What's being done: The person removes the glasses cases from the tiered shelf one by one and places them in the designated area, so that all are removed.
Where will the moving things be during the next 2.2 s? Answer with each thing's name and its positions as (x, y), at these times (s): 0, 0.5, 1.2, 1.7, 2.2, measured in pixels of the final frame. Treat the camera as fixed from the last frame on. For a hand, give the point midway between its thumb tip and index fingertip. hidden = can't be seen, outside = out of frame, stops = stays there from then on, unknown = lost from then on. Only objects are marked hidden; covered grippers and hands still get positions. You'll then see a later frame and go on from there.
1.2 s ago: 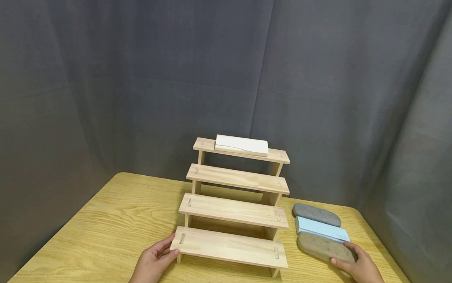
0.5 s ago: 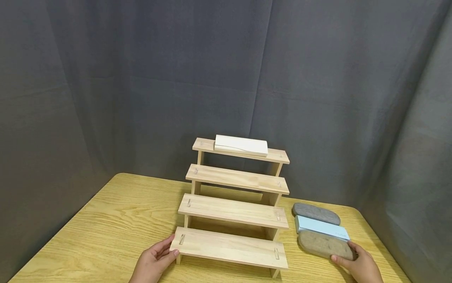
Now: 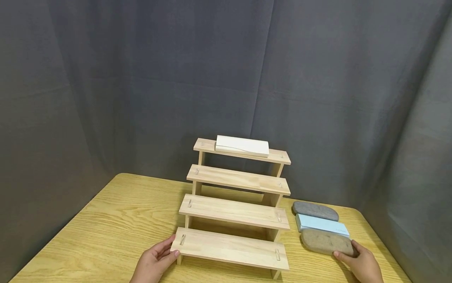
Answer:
right hand: (336, 240) (338, 236) (328, 205) (313, 178) (294, 160)

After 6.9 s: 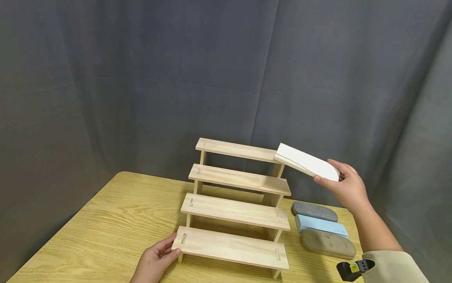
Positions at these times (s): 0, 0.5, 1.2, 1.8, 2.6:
white glasses case: (307, 164) (328, 179) (340, 214) (345, 239) (340, 266)
right hand: (316, 168) (338, 183) (350, 216) (354, 239) (348, 260)

